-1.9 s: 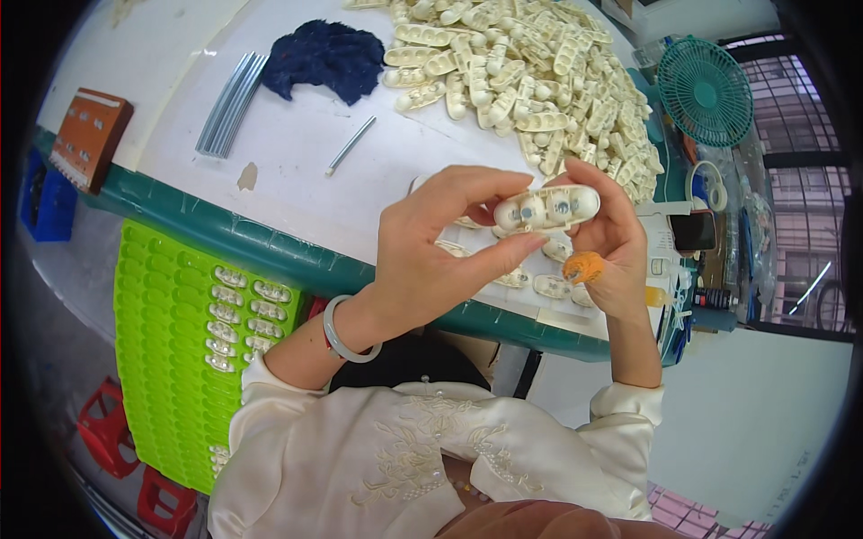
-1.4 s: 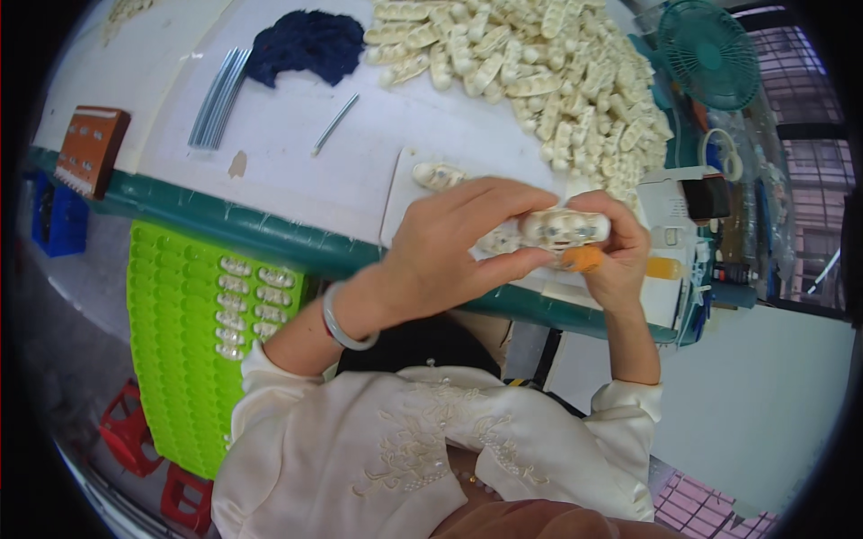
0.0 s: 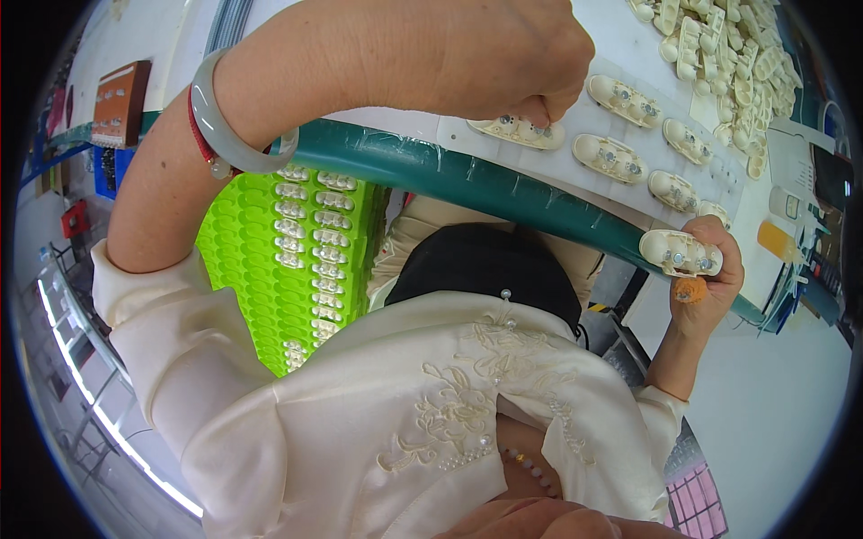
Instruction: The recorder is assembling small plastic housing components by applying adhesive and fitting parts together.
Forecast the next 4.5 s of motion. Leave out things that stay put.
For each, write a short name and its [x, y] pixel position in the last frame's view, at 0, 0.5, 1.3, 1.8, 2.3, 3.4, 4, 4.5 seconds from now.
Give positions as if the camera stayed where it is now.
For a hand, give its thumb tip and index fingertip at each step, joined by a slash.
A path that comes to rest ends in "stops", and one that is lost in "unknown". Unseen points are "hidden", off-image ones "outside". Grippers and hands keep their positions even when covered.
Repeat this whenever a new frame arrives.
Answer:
cream plastic housing with metal inserts: [681, 253] [667, 245] [674, 255] [564, 299] [563, 312] [568, 283] [621, 318] [639, 329]
left hand: [534, 103]/[527, 93] [524, 116]/[539, 107] [519, 266]/[550, 186] [536, 326]/[564, 269] [533, 328]/[562, 282] [482, 306]/[583, 290] [567, 313]/[593, 316] [590, 333]/[618, 284]
right hand: [668, 264]/[690, 230] [649, 275]/[680, 221] [657, 282]/[693, 244] [560, 332]/[586, 281] [557, 336]/[585, 305] [651, 338]/[707, 319] [649, 331]/[679, 317] [637, 335]/[687, 342]

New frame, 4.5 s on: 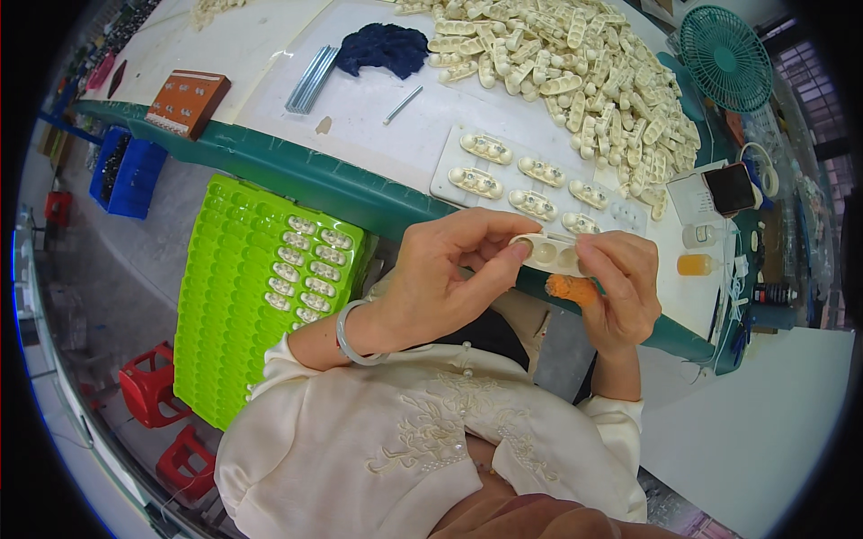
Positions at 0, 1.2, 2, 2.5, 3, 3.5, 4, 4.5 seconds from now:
cream plastic housing with metal inserts: [553, 255] [575, 261] [580, 393] [603, 426] [601, 420] [597, 367] [568, 246] [578, 253]
left hand: [521, 254]/[532, 228] [517, 270]/[541, 244] [525, 382]/[530, 375] [575, 414]/[579, 401] [575, 416]/[578, 393] [571, 337]/[566, 325] [517, 250]/[533, 228] [523, 267]/[544, 245]
right hand: [560, 280]/[581, 244] [565, 277]/[581, 262] [572, 407]/[604, 415] [609, 456]/[615, 481] [612, 444]/[643, 457] [615, 404]/[649, 410] [564, 274]/[571, 264] [569, 280]/[581, 266]

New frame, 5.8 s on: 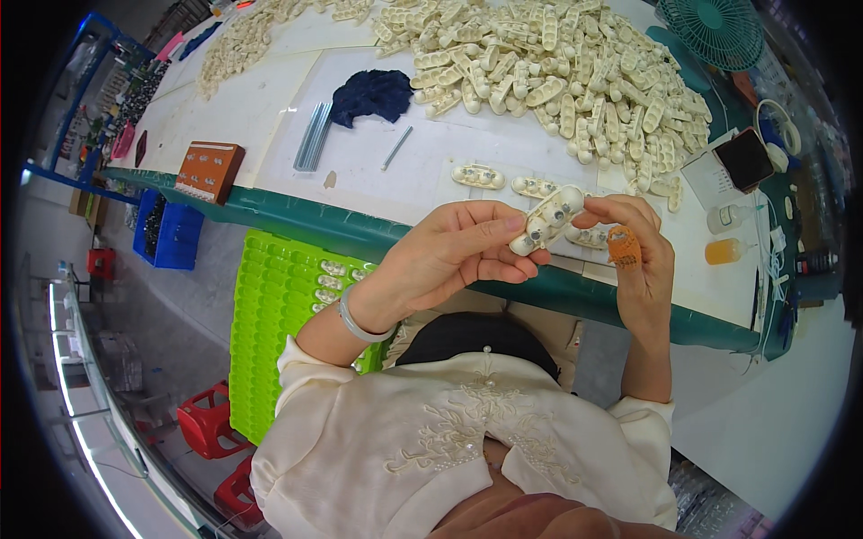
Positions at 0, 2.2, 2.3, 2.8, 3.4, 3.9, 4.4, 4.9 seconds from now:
cream plastic housing with metal inserts: [546, 221] [501, 176] [501, 173] [501, 170] [578, 211] [576, 258] [530, 273] [535, 278]
thin wooden stick: hidden hidden [769, 348] hidden hidden [680, 291] [596, 284] [591, 280]
left hand: [507, 215]/[534, 227] [492, 183]/[500, 175] [488, 178]/[498, 169] [488, 174]/[499, 164] [552, 212]/[563, 214] [547, 282]/[552, 253] [513, 298]/[508, 245] [517, 302]/[516, 231]
right hand: [610, 237]/[591, 203] [778, 331]/[783, 327] [760, 322]/[764, 316] [751, 310]/[753, 307] [775, 322]/[780, 314] [681, 301]/[696, 285] [583, 303]/[592, 274] [574, 292]/[569, 268]

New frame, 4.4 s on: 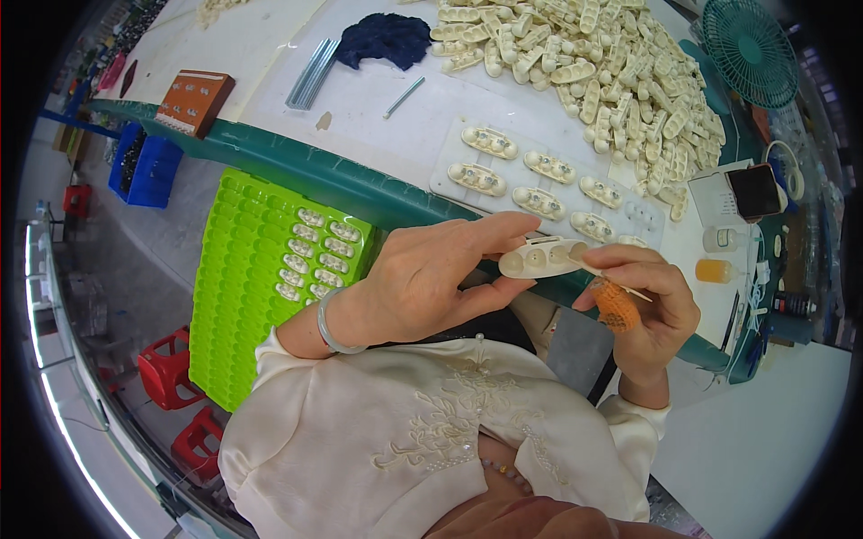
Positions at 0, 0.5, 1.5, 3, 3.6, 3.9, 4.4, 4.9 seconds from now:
cream plastic housing with metal inserts: [545, 257] [551, 263] [552, 264] [569, 261] [567, 266] [566, 270] [572, 251] [556, 249]
left hand: [519, 280]/[530, 223] [523, 286]/[542, 208] [518, 282]/[552, 221] [571, 287]/[580, 238] [568, 279]/[584, 246] [572, 281]/[586, 252] [569, 290]/[577, 202] [569, 274]/[577, 233]
right hand: [595, 299]/[612, 271] [583, 285]/[588, 260] [581, 286]/[577, 258] [615, 271]/[585, 245] [585, 263]/[583, 251] [576, 268]/[576, 251] [581, 272]/[584, 237] [567, 280]/[566, 244]

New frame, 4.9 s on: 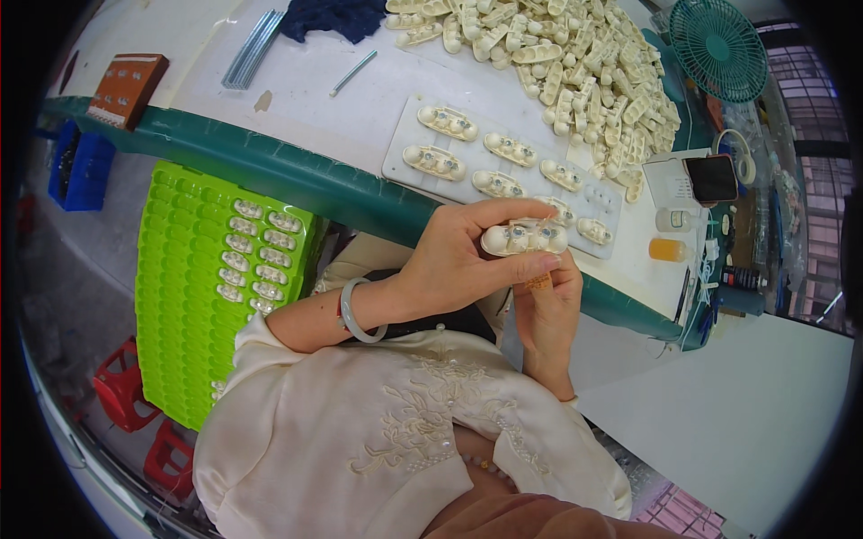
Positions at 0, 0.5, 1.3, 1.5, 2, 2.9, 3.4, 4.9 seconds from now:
cream plastic housing with metal inserts: [525, 239] [523, 240] [526, 258] [517, 273] [518, 261] [538, 264] [533, 249] [579, 265]
thin wooden stick: hidden hidden [564, 244] [656, 231] [628, 261] [614, 297] hidden hidden
left hand: [540, 265]/[545, 222] [534, 262]/[537, 233] [536, 288]/[537, 250] [527, 298]/[532, 265] [528, 298]/[549, 247] [544, 306]/[566, 248] [525, 227]/[544, 253] [566, 234]/[596, 287]
right hand: [535, 270]/[530, 231] [537, 264]/[526, 233] [557, 265]/[557, 244] [642, 248]/[644, 228] [636, 265]/[633, 255] [627, 295]/[635, 289] [671, 290]/[679, 287] [613, 280]/[634, 255]

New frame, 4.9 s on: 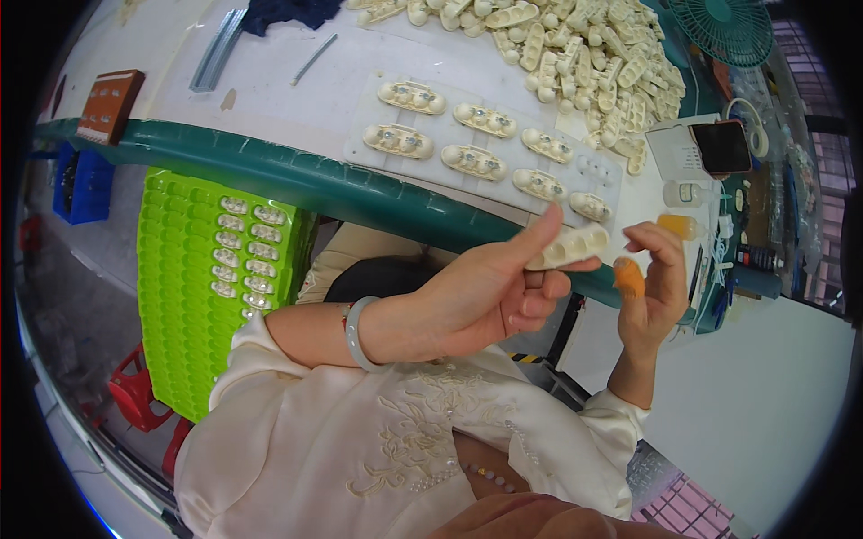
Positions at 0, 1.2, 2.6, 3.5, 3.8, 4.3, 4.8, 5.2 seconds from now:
cream plastic housing with metal inserts: [566, 247] [618, 309] [182, 318] [201, 401] [197, 386] [198, 375] [176, 380] [176, 380]
left hand: [548, 212]/[589, 272] [466, 280]/[468, 240] [186, 333]/[179, 324] [237, 369]/[229, 382] [237, 366]/[229, 379] [239, 367]/[224, 379] [223, 338]/[205, 343] [228, 274]/[218, 270]
right hand: [609, 264]/[634, 234] [570, 270]/[590, 230] [607, 270]/[624, 268] [326, 274]/[304, 266] [329, 273]/[309, 263] [323, 265]/[302, 257] stops

